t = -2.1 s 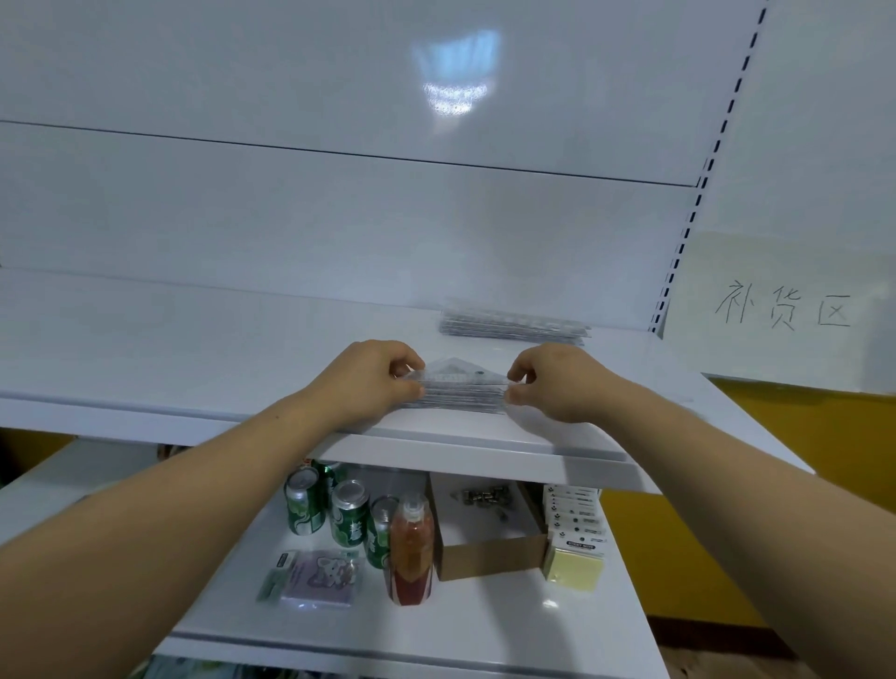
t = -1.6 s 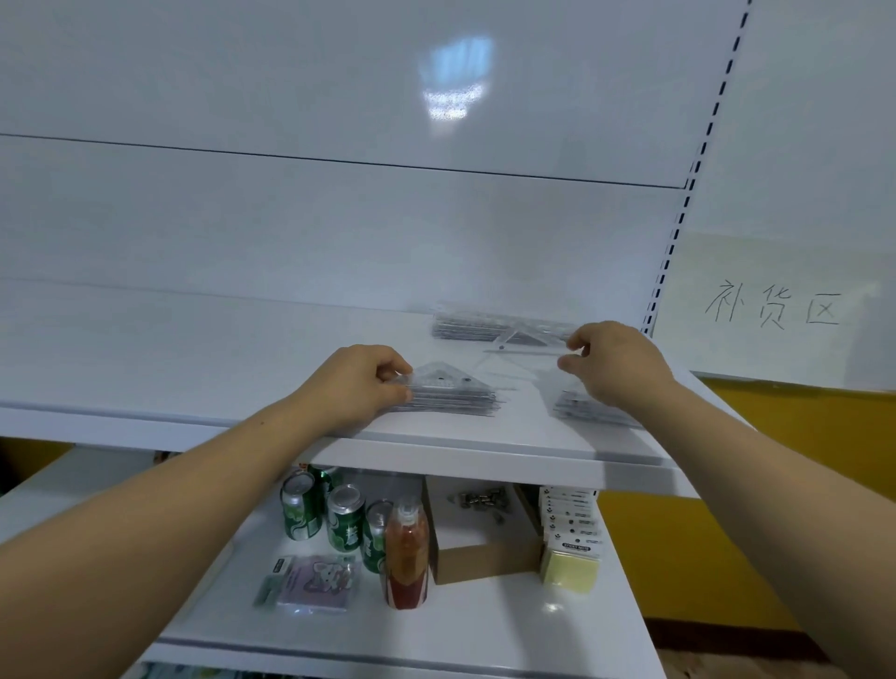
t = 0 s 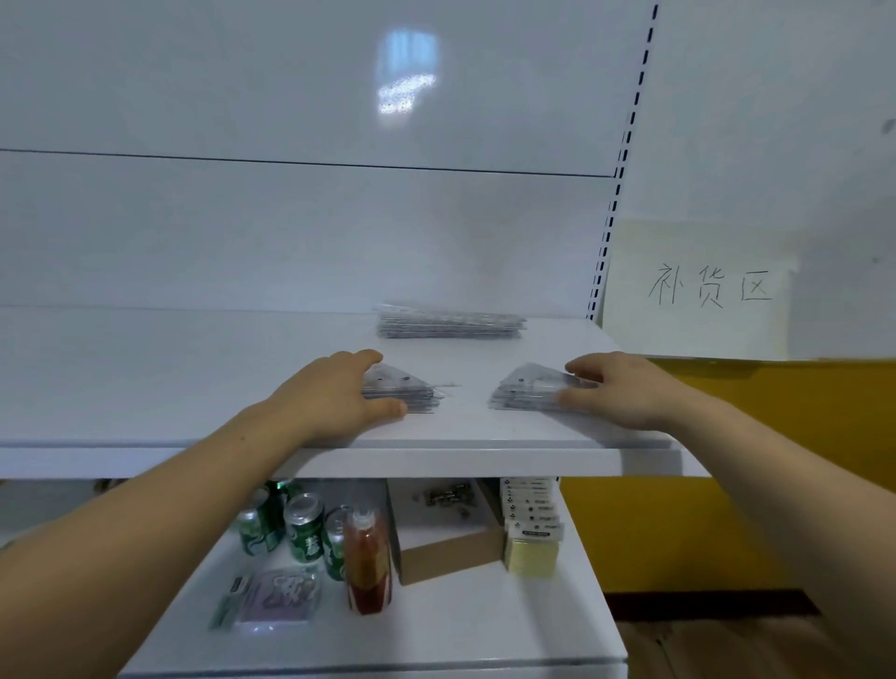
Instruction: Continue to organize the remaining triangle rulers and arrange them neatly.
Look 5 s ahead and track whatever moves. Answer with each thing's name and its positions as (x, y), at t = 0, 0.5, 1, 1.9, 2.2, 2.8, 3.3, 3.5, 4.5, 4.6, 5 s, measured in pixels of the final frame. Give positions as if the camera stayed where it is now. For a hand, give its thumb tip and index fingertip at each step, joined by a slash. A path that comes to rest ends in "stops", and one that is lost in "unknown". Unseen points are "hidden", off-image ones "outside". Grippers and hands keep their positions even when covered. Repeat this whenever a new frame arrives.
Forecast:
stack of clear isosceles triangle rulers: (399, 388) (366, 386) (359, 387) (360, 394) (358, 393) (360, 394) (380, 394) stops
stack of long clear triangle rulers: (535, 391) (535, 391) (535, 391) (535, 391) (535, 391) (535, 391) (535, 391) (535, 391) (573, 392) stops
left hand: (409, 404)/(383, 347) (353, 396)/(353, 356) (355, 388)/(362, 368) (352, 404)/(352, 367) (346, 402)/(352, 375) (337, 408)/(348, 376) (412, 384)/(401, 321) (514, 408)/(506, 341) (527, 389)/(518, 369) stops
right hand: (552, 389)/(564, 366) (387, 407)/(392, 353) (396, 396)/(393, 352) (398, 404)/(409, 362) (396, 394)/(407, 358) (405, 409)/(410, 358) (483, 398)/(492, 331) (548, 424)/(550, 360) (580, 395)/(565, 370) (578, 394)/(563, 369) (577, 406)/(571, 394)

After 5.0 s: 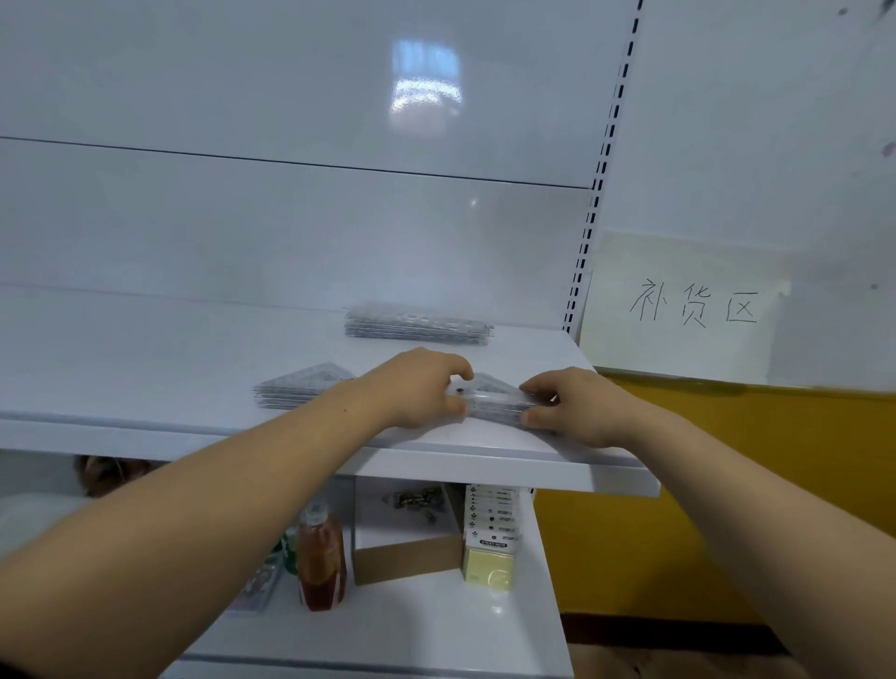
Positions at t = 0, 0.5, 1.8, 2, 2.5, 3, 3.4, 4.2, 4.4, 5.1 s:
left hand: (469, 400)/(471, 370) (489, 428)/(494, 360) (468, 414)/(471, 352) (462, 371)/(447, 324) (359, 335)/(356, 294) (375, 315)/(379, 306) (382, 316)/(384, 307) (378, 336)/(386, 308) (380, 324)/(376, 289) (374, 318)/(382, 310)
right hand: (515, 415)/(516, 403) (523, 423)/(518, 414) (520, 422)/(523, 402) (493, 374)/(504, 341) (439, 338)/(454, 304) (443, 341)/(452, 319) (452, 326)/(452, 308) (453, 345)/(450, 310) (457, 343)/(453, 305) (459, 314)/(453, 322)

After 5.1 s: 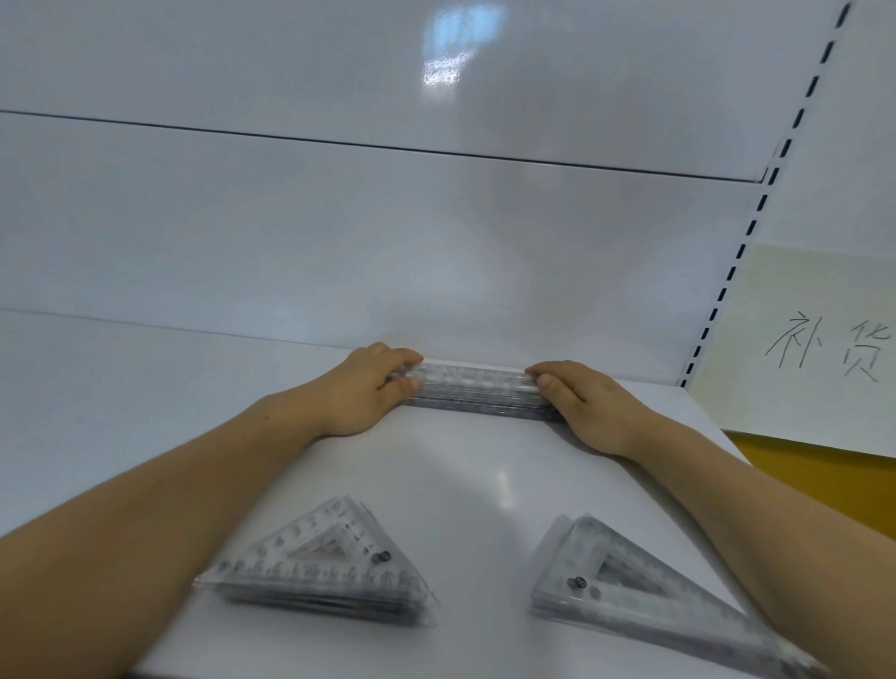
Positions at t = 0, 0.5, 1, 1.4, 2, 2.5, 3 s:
left hand: (413, 374)/(423, 357) (420, 387)/(425, 352) (419, 393)/(424, 353) (416, 397)/(418, 353) (417, 390)/(403, 340) (398, 369)/(401, 362) (399, 382)/(390, 335)
right hand: (541, 374)/(527, 379) (544, 364)/(538, 384) (530, 368)/(521, 378) (522, 409)/(520, 362) (539, 397)/(532, 354) stops

